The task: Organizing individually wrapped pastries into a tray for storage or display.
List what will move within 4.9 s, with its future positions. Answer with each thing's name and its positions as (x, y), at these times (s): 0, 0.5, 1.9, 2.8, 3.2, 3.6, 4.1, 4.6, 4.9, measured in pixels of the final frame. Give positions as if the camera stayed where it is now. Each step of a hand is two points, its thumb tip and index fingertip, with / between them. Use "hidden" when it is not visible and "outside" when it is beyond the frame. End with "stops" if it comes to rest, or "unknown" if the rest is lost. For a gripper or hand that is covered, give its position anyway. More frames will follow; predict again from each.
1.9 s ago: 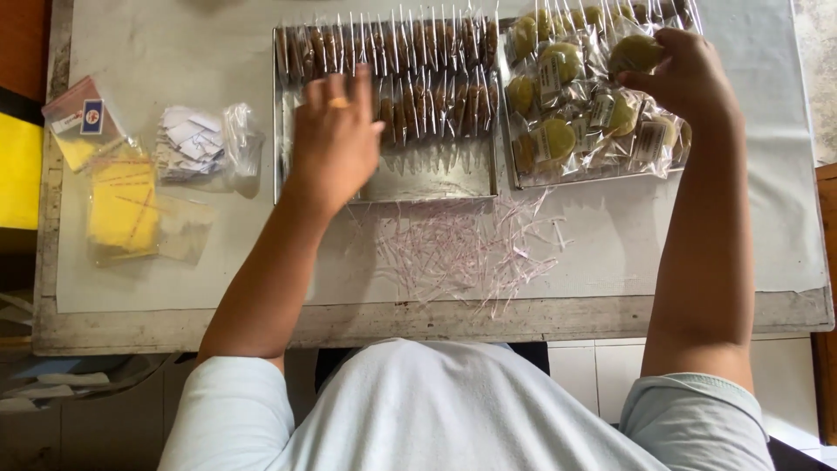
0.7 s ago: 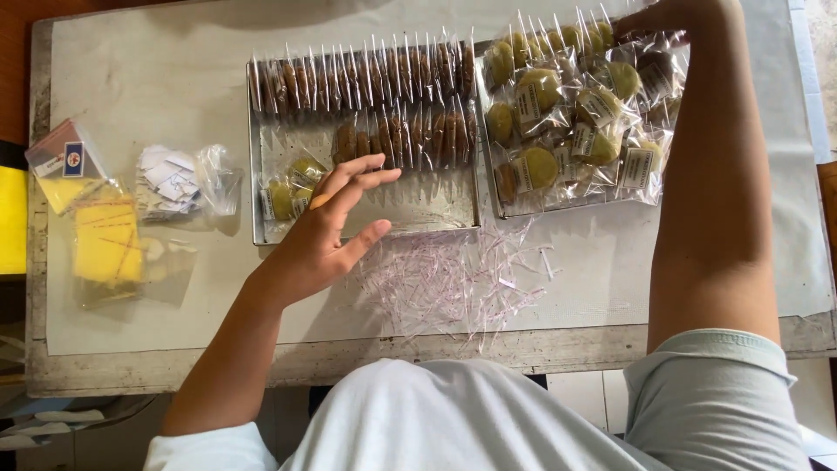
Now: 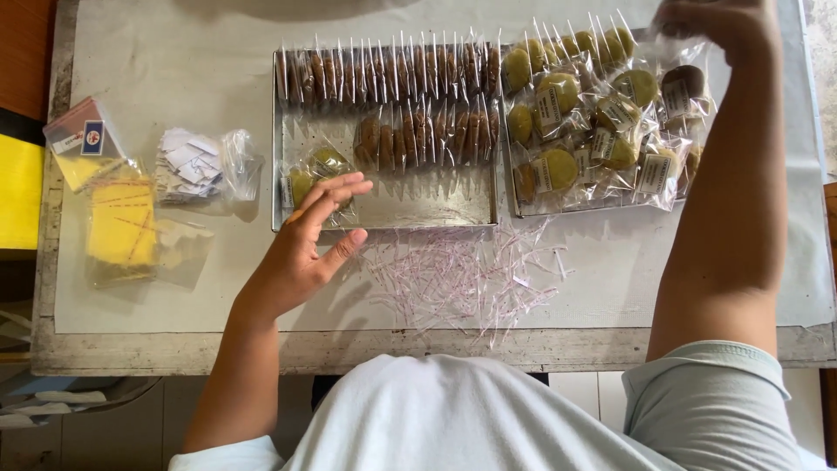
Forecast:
wrapped brown pastry: (683, 86) (617, 52) (328, 126) (332, 134) (332, 134) (332, 134) (332, 134) hidden hidden
wrapped green pastry: hidden hidden hidden (730, 29) (671, 50) (657, 50) stops
wrapped brown pastry: hidden hidden hidden hidden hidden (664, 87) (675, 60) (377, 161) (318, 171)
left hand: (363, 232)/(368, 187) (352, 196)/(332, 152) (330, 136)/(303, 101) (620, 87)/(637, 72) (606, 70)/(654, 41) (536, 134)/(569, 101) (290, 164)/(289, 131) (331, 198)/(335, 135) (301, 190)/(308, 167)
right hand: (663, 22)/(666, 18) (597, 8)/(580, 31) (342, 137)/(347, 120) (701, 37)/(718, 29) (650, 60)/(692, 44) (643, 93)/(684, 81) (691, 63)/(715, 50) (411, 126)/(421, 94) (383, 171)/(394, 146)

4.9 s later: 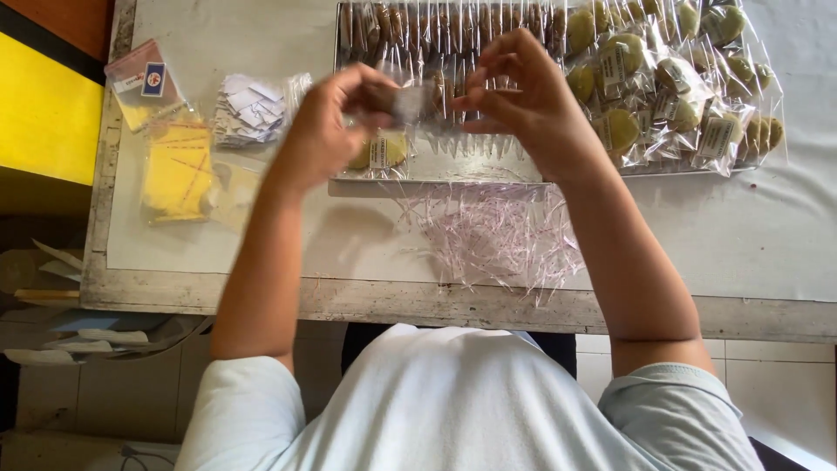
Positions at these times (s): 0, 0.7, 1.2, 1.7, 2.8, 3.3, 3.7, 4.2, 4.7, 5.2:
wrapped brown pastry: (403, 102) (351, 82) (361, 85) (361, 85) (361, 85) hidden hidden hidden hidden hidden
wrapped olive-brown pastry: hidden hidden (701, 72) (698, 68) (577, 39) (358, 20) (360, 26) stops
left hand: (381, 123)/(393, 98) (355, 92)/(356, 67) (377, 153)/(356, 126) (398, 158)/(355, 117) (413, 154)/(375, 132) (343, 119)/(330, 76) (363, 144)/(346, 122) (387, 149)/(355, 120) (383, 145)/(342, 118) (373, 129)/(346, 125)
right hand: (476, 97)/(489, 72) (777, 99)/(790, 80) (689, 71)/(699, 67) (701, 58)/(702, 55) (597, 21)/(578, 22) (351, 76)/(342, 40) (402, 150)/(422, 147) (398, 165)/(404, 139) (400, 151)/(397, 135) (395, 140)/(402, 111)

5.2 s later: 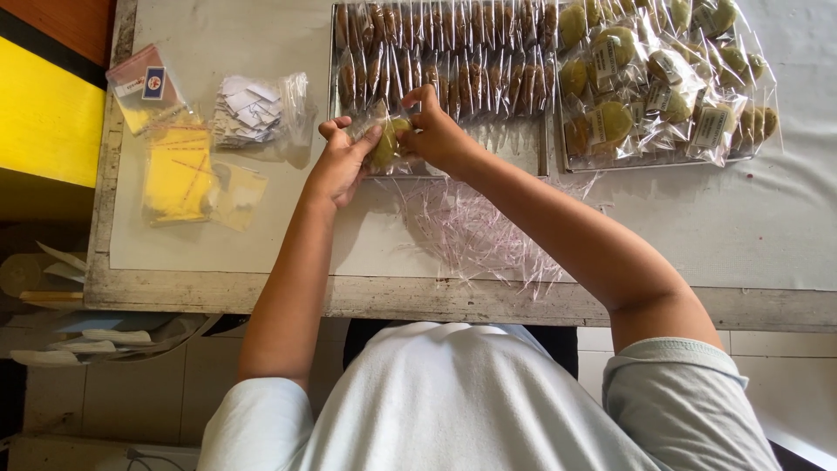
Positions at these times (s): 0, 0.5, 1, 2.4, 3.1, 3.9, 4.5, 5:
metal tray of green pastries: (660, 84) (660, 84) (660, 84) (660, 84) (660, 84) (660, 84) (660, 84) (669, 109)
bunch of wrapped green pastries: (387, 141) (383, 132) outside (721, 24) (729, 19) (723, 4) (754, 166) (754, 166)
left hand: (375, 125)/(348, 122) (381, 132)/(381, 118) outside (722, 8)/outside (671, 34)/(685, 30) (679, 39)/(681, 33) (674, 31)/outside (671, 61)/(714, 10)
right hand: (397, 135)/(404, 106) (392, 144)/(391, 100) outside outside (662, 79)/(684, 67) (702, 20)/(728, 5) (789, 46)/(782, 49) (755, 136)/(756, 155)

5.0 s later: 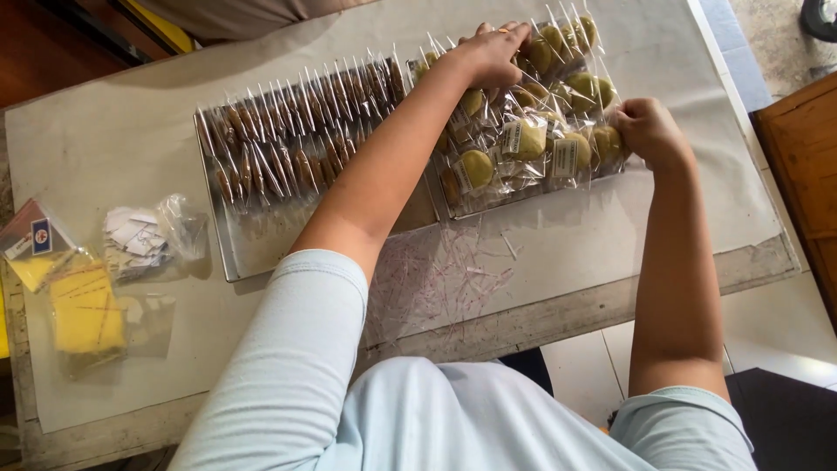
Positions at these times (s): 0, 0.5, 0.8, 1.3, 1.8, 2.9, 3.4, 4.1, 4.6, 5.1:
metal tray of green pastries: (518, 120) (539, 188) (537, 203) stops
wrapped brown pastry: hidden hidden hidden (524, 165) (510, 162) (211, 152) (227, 130) (217, 130) (217, 130) hidden
wrapped brown pastry: hidden hidden hidden hidden hidden hidden hidden (529, 194) (534, 174) (298, 112)
left hand: (505, 77)/(528, 22) (543, 155)/(575, 111) (537, 169)/(574, 129) (493, 149)/(532, 122) (483, 167)/(500, 132) (260, 183)/(230, 166) (268, 233)/(252, 217) (265, 190)/(214, 171) (314, 204)/(262, 172) (262, 199)/(216, 181)
right hand: (612, 116)/(617, 134) (630, 221)/(625, 232) (637, 240)/(625, 248) (516, 175)/(528, 159) (503, 190)/(518, 145) (215, 167)/(216, 153) (229, 167)/(217, 160) (520, 188)/(532, 188) (553, 166)/(553, 168) (302, 85)/(297, 97)

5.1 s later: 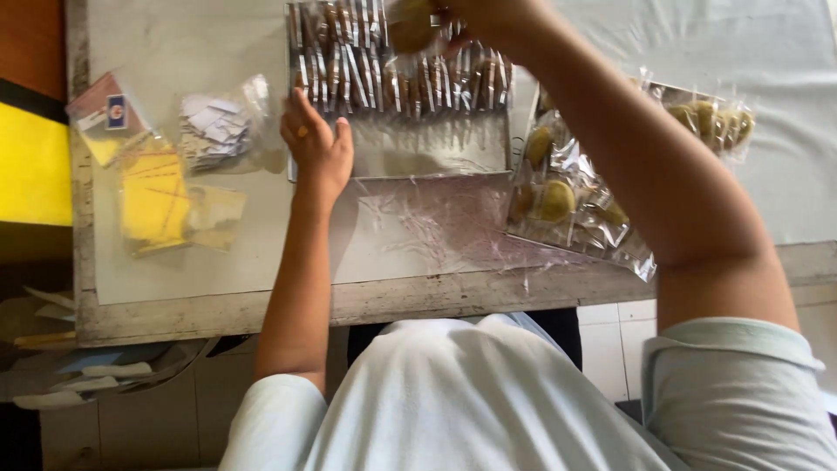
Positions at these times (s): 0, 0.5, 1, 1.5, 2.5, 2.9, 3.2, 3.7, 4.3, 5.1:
wrapped brown pastry: (411, 24) (305, 90) (297, 105) (296, 99) (293, 84) stops
wrapped green pastry: (556, 200) (556, 200) (556, 200) (555, 201) (552, 202) (565, 188) (613, 174) (753, 108) (704, 111) (723, 123)
left hand: (340, 120)/(297, 93) (330, 127)/(298, 100) (328, 131)/(289, 96) (294, 104)/(291, 88) (483, 182)/(504, 157) (541, 192)/(543, 150) (567, 181)/(574, 158) (655, 115)/(683, 105) (656, 137)/(676, 110) (654, 152)/(698, 125)
right hand: outside/(415, 5) (304, 46)/(305, 49) (303, 72)/(289, 85) (272, 71)/(275, 44) (566, 173)/(567, 179) (597, 168)/(582, 165) (620, 173)/(630, 122) (735, 97)/(781, 65) (687, 112)/(696, 97) (684, 170)/(684, 168)

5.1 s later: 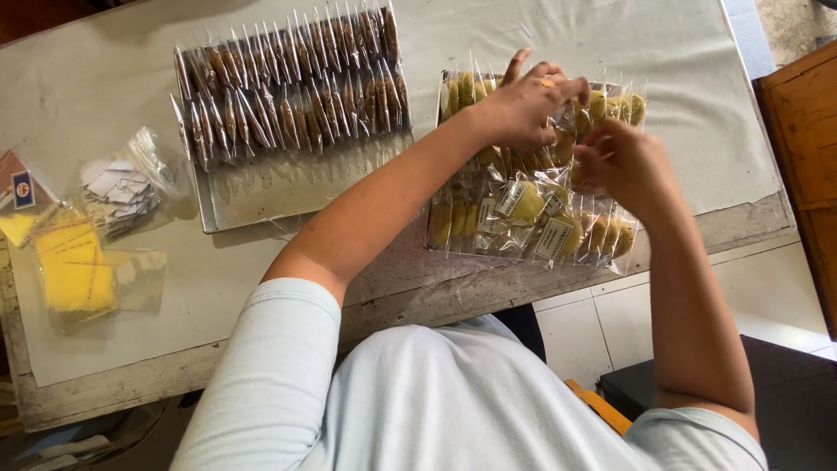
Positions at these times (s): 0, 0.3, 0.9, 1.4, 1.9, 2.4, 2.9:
metal tray of green pastries: (536, 167) (536, 167) (536, 167) (534, 166) (522, 149) stops
wrapped green pastry: (581, 115) (563, 112) stops
left hand: (552, 141)/(586, 110) (551, 147)/(550, 153) (438, 155)/(440, 132) (428, 225)/(433, 208) (391, 210)/(416, 183) (349, 230)/(361, 205) (316, 265)/(323, 245)
right hand: (580, 156)/(580, 154) (585, 173)/(629, 158) (654, 194)/(645, 206) (643, 196)/(629, 213) (669, 173)/(680, 174) (356, 258)/(345, 234) (383, 220)/(375, 203)

